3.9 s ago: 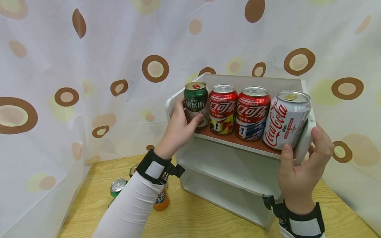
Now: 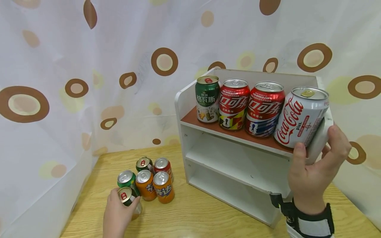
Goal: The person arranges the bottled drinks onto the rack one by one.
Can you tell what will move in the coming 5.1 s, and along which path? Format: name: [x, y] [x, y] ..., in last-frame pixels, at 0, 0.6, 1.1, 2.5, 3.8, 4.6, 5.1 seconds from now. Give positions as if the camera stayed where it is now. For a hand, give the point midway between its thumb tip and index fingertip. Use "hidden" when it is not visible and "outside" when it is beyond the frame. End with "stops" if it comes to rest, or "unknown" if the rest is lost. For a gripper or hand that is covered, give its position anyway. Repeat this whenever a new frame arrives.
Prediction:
green and gold kvass can: [130, 201] [128, 201] [125, 200] [144, 177] [195, 156] [203, 151] [206, 148]
left hand: [135, 190] [136, 195] [132, 192] [154, 167] [204, 150] [210, 143] [213, 139]

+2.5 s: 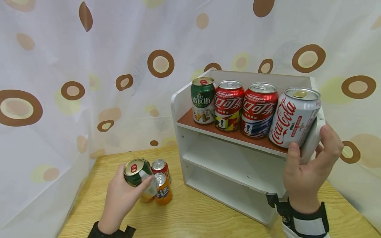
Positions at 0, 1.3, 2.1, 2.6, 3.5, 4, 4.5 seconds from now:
green and gold kvass can: [141, 178] [192, 157] [199, 152] [203, 149] [204, 149] stops
left hand: [151, 169] [201, 151] [206, 144] [210, 140] [209, 147] stops

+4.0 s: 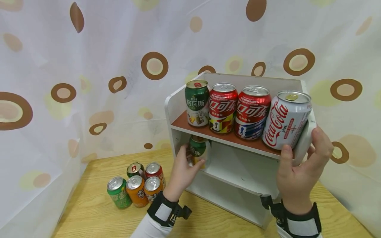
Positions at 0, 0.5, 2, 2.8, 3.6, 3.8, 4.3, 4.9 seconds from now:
green and gold kvass can: [199, 151] [201, 151] [203, 150] [214, 154] [236, 161] [239, 162] [250, 165] [259, 168]
left hand: [203, 149] [205, 150] [206, 151] [215, 155] [236, 161] [239, 162] [248, 164] [255, 168]

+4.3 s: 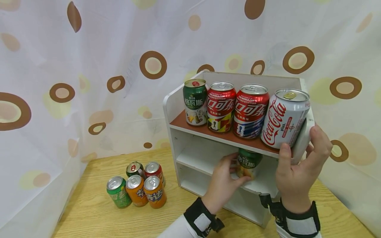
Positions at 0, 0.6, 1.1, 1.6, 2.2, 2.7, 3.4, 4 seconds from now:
green and gold kvass can: [248, 164] [257, 167] [261, 168] [264, 168] stops
left hand: [248, 163] [254, 166] [257, 168] [261, 168] [262, 168] [236, 164] [178, 158] [164, 174]

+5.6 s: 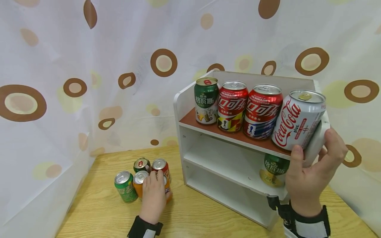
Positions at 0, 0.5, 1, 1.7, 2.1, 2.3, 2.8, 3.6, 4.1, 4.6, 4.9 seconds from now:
orange Fanta can: [166, 189] [167, 186] [168, 187] [176, 185] [185, 172] [191, 167] [201, 159] [204, 154] [204, 152] stops
left hand: [173, 181] [174, 181] [177, 181] [183, 176] [190, 162] [195, 157] [205, 151] [208, 143] [209, 142] [206, 142] [204, 147]

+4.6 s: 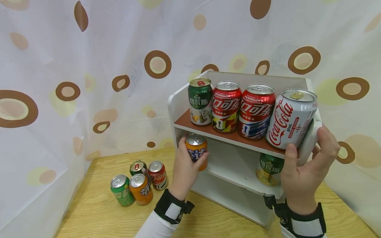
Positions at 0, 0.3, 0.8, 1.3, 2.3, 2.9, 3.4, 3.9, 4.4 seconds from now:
orange Fanta can: [197, 152] [196, 152] [196, 152] [199, 150] [202, 148] stops
left hand: [202, 143] [200, 148] [199, 151] [201, 148] [204, 145] [205, 144] [207, 147] stops

